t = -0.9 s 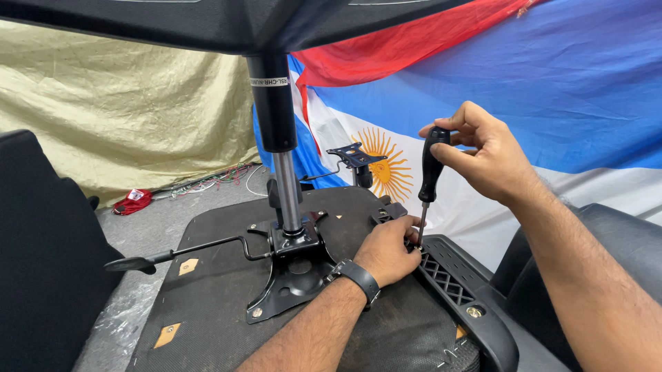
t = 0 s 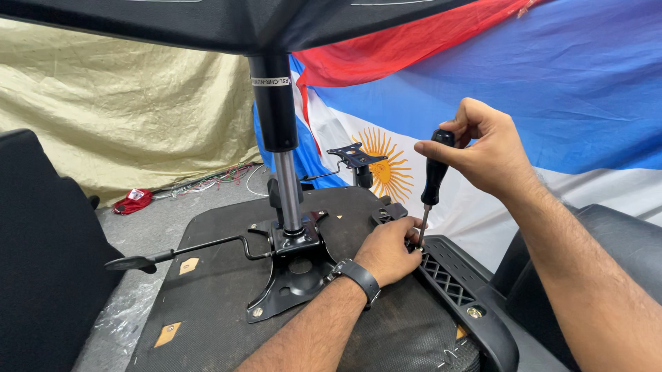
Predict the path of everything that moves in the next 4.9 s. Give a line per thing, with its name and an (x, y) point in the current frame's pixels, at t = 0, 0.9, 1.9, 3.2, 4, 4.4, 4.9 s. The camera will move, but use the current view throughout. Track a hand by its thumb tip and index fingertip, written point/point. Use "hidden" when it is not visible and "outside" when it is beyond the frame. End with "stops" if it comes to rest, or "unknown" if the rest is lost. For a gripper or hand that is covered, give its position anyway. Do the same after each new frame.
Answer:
right hand: (422, 149)/(456, 140) (436, 145)/(452, 136) (428, 147)/(448, 136) (424, 150)/(447, 140) (422, 157)/(450, 141) (422, 153)/(460, 140) (421, 148)/(445, 137)

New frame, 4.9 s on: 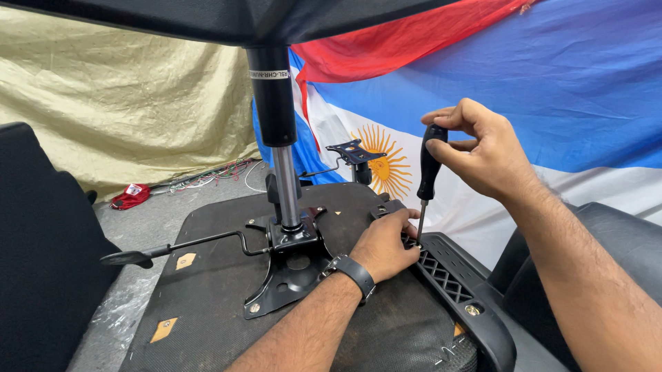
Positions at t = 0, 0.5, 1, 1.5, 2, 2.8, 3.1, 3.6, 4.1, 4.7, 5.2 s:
black-handled screwdriver: (427, 183) (430, 183) (430, 183) (434, 184) (415, 190) (417, 187) stops
left hand: (414, 249)/(417, 218) (400, 240)/(413, 218) (415, 233)/(417, 224) (430, 220)/(426, 219) (429, 220)/(417, 218) (429, 218)/(420, 215) (425, 219)/(423, 218) (429, 218)/(423, 215) (426, 221)/(423, 219) stops
right hand: (423, 143)/(447, 133) (424, 142)/(456, 133) (417, 143)/(458, 134) (439, 114)/(429, 124) (403, 119)/(401, 145) (407, 116)/(409, 144) (407, 114)/(419, 140) (409, 112)/(412, 137) (406, 115)/(417, 141) (425, 114)/(418, 143) (408, 115)/(422, 147)

